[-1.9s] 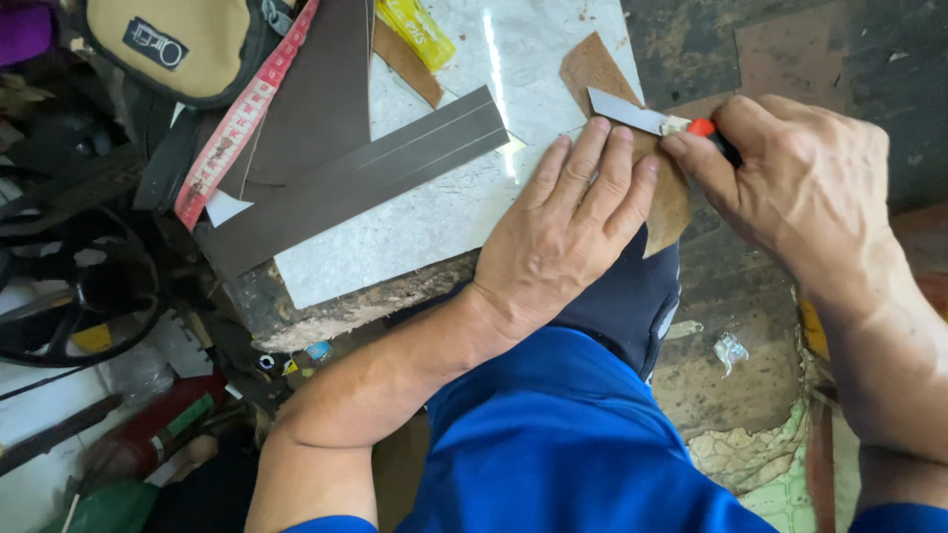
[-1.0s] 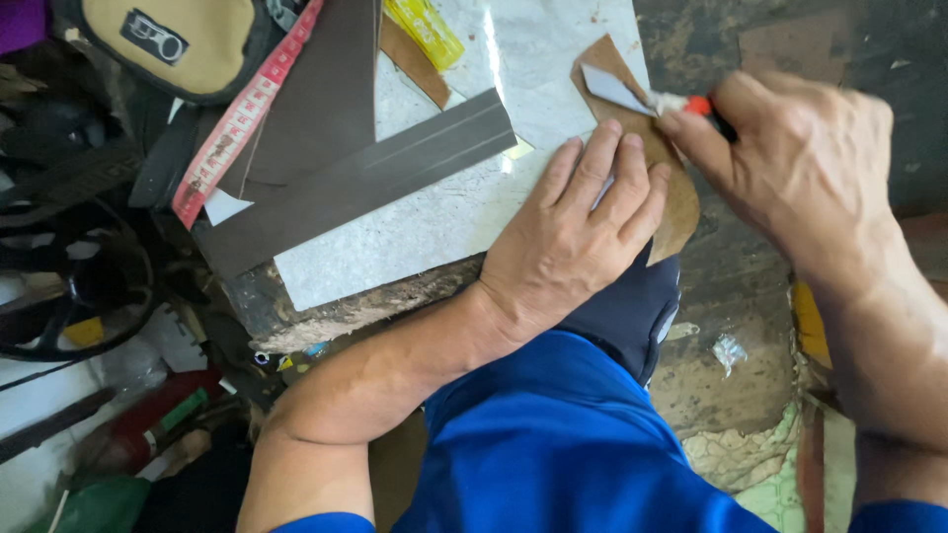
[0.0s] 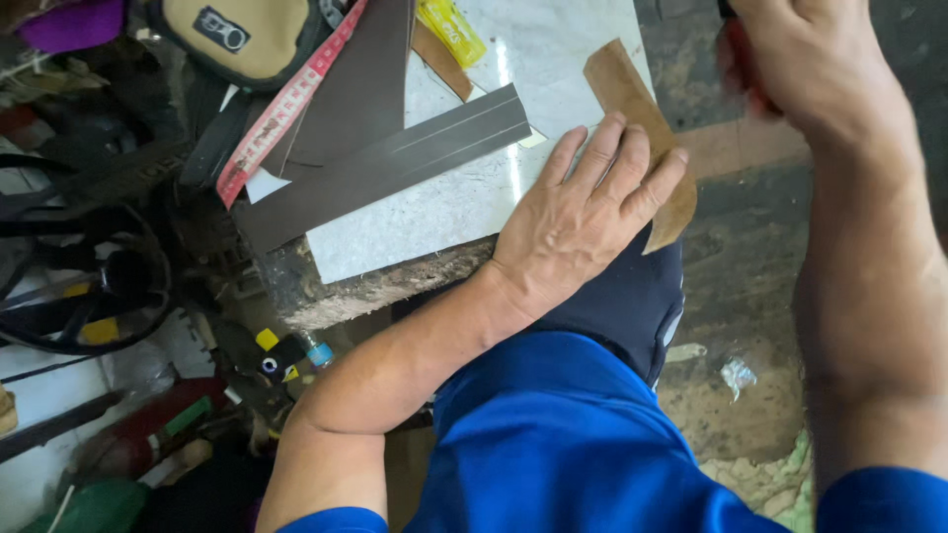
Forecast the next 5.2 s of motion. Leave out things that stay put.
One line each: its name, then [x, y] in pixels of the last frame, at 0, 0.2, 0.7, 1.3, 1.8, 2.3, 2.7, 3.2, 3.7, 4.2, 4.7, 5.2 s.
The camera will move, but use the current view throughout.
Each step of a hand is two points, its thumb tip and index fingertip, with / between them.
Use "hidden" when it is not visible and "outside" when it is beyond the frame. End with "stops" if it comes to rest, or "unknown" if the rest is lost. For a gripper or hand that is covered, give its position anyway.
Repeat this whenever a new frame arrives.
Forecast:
red and black utility knife: [745, 52] [771, 78] [700, 135] [460, 169] [468, 190] [458, 207] [403, 254] [433, 191] [453, 190] [478, 197] [474, 212] [463, 223]
tan leather strip: [652, 141] [644, 163] [422, 155] [346, 215] stops
black knife end cap: hidden hidden hidden hidden hidden [524, 289] [517, 167] [511, 55] [502, 88] stops
steel knife blade: [635, 52] [653, 42] [721, 4] [541, 42] [389, 74] [363, 101] [270, 151] [348, 79] [374, 82] [414, 89] [476, 207] [486, 239]
left hand: [627, 169]/[679, 151] [641, 192]/[656, 186] [451, 97]/[422, 100] [443, 142]/[463, 97] [441, 143]/[473, 101] [425, 170]/[451, 134] [383, 222]/[403, 173] [420, 150]/[412, 72] [438, 160]/[444, 79] [509, 195]/[490, 120] [459, 184]/[465, 158] [485, 166]/[431, 172]
right hand: outside/[734, 70] [804, 25]/[747, 50] [743, 85]/[668, 104] [510, 213]/[509, 165] [523, 258]/[512, 273] [532, 262]/[530, 284] [708, 133]/[665, 153] outside/[562, 33] [464, 179]/[507, 210] [499, 176]/[520, 221] [515, 241]/[510, 178] [513, 258]/[499, 191]

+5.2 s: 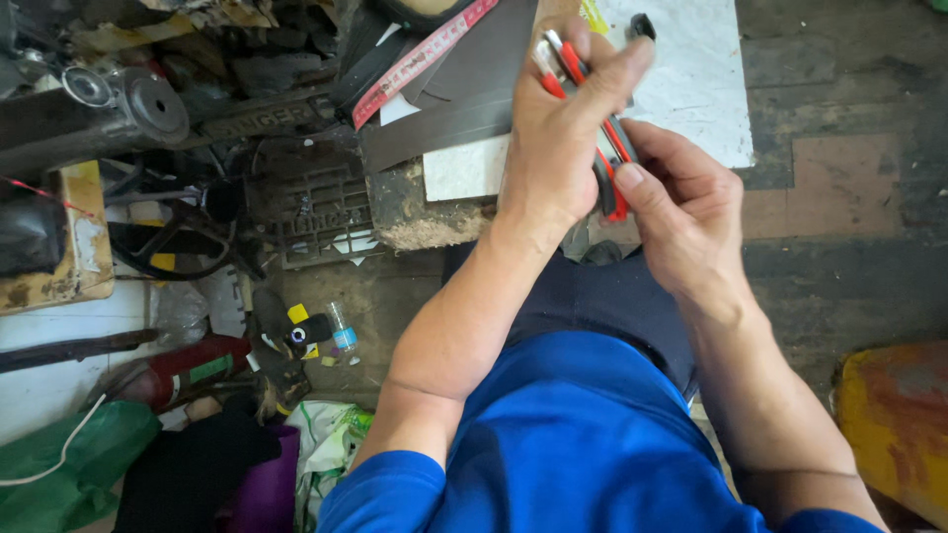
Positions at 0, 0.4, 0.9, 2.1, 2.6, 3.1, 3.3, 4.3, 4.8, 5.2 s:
red and black utility knife: [590, 129] [593, 125] [511, 74] [559, 78] [519, 86] [496, 149] [542, 149] [596, 81] [645, 106] [613, 106]
steel knife blade: [606, 145] [606, 137] [621, 154] [663, 42] [533, 130] [514, 180] [555, 192] [787, 79] [722, 85] [684, 56]
small black blade slider: hidden hidden hidden hidden hidden [726, 52] [717, 77] hidden hidden [701, 142]
left hand: [642, 52]/[585, 66] [638, 39]/[577, 55] [533, 12]/[531, 51] outside/[606, 16] [591, 28]/[581, 23] [558, 104]/[551, 101] [607, 109]/[596, 106] [650, 90]/[652, 69] [689, 126]/[678, 123] [702, 62]/[654, 82]
right hand: [622, 171]/[612, 125] [632, 162]/[620, 179] [652, 180]/[647, 194] [706, 50]/[701, 57] unknown

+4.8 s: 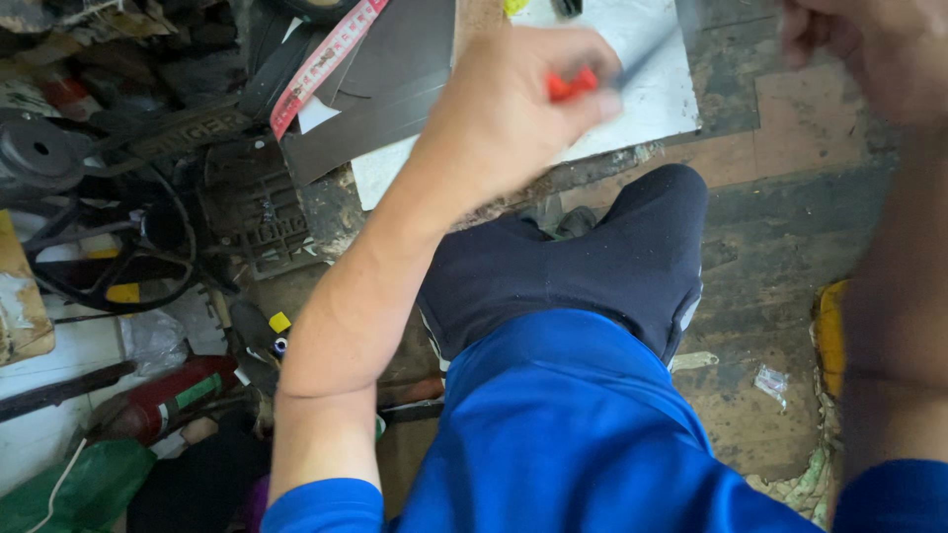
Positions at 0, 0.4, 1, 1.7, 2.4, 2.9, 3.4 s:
red and black utility knife: [570, 84] [531, 92] [534, 90] [536, 101] hidden hidden [528, 68]
steel knife blade: [649, 52] [597, 27] [595, 41] [591, 54] [594, 153] [588, 151] [585, 143]
small black blade slider: hidden [637, 115] [604, 118] [609, 140] [642, 242] [641, 240] [638, 228]
left hand: [620, 101]/[607, 99] [617, 34]/[572, 60] [617, 56]/[569, 79] [618, 78]/[560, 93] unknown
right hand: outside/[788, 13] [632, 139]/[636, 82] [603, 135]/[607, 110] [609, 154]/[609, 139] [624, 198]/[632, 219] [621, 199]/[629, 220] [614, 186]/[623, 209]

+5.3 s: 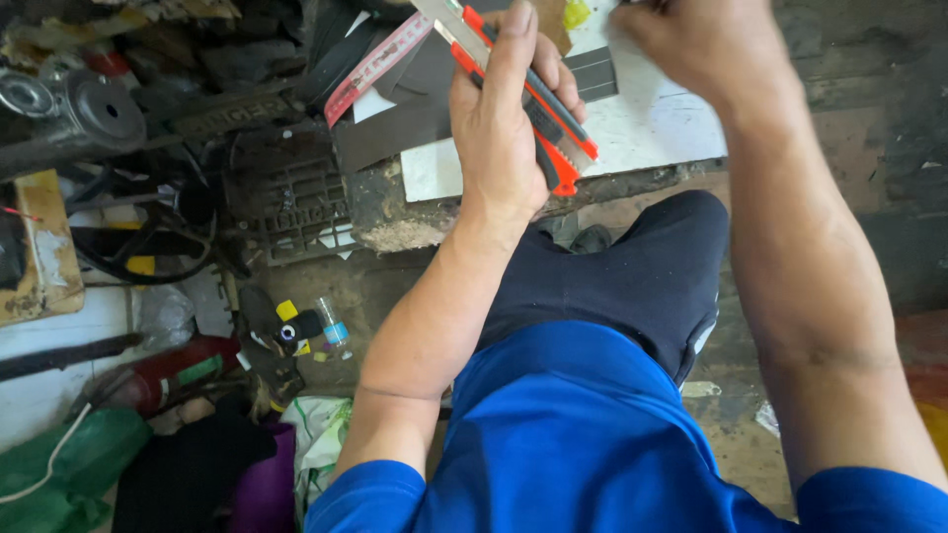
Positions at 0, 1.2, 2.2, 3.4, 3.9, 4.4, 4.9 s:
red and black utility knife: [518, 101] [576, 81] [586, 86] [582, 86] [579, 86] [583, 93] [556, 119]
black knife end cap: [628, 15] [660, 119] [664, 120] [650, 138] [641, 158] [644, 160] [638, 182]
steel knife blade: [437, 12] [489, 4] [489, 6] [492, 17] [492, 17] [483, 21] [439, 20]
left hand: [523, 16]/[534, 56] outside/[588, 53] outside/[591, 50] outside/[591, 73] outside/[594, 68] [580, 3]/[595, 78] [568, 57]/[564, 91]
right hand: [642, 16]/[665, 16] [655, 137]/[667, 105] [662, 142]/[669, 104] [646, 152]/[646, 125] [659, 147]/[640, 134] [659, 162]/[658, 129] [613, 195]/[645, 173]

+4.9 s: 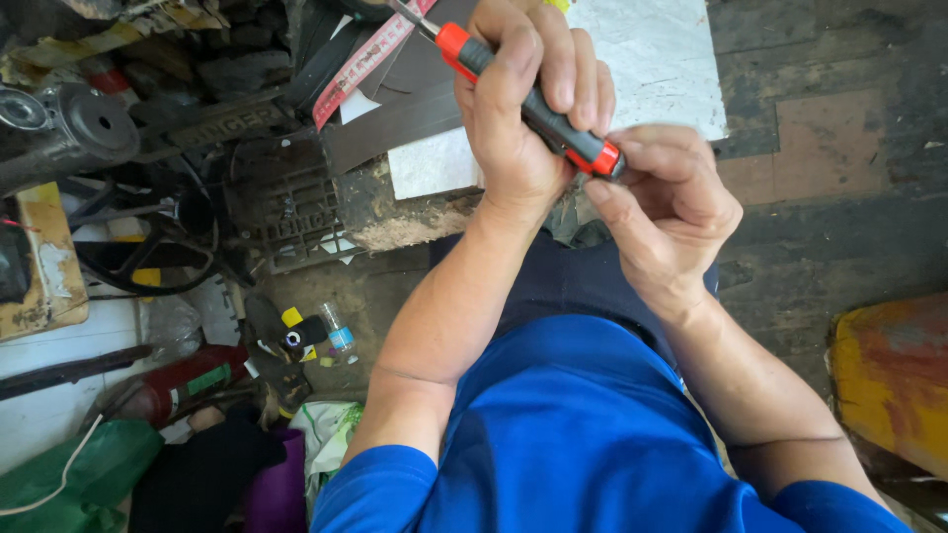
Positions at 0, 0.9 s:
red and black utility knife: [526, 104] [516, 155]
black knife end cap: [619, 166] [637, 193]
steel knife blade: [403, 10] [374, 92]
left hand: [531, 41]/[533, 76] [565, 163]/[532, 150]
right hand: [596, 181]/[625, 157] [605, 195]/[639, 200]

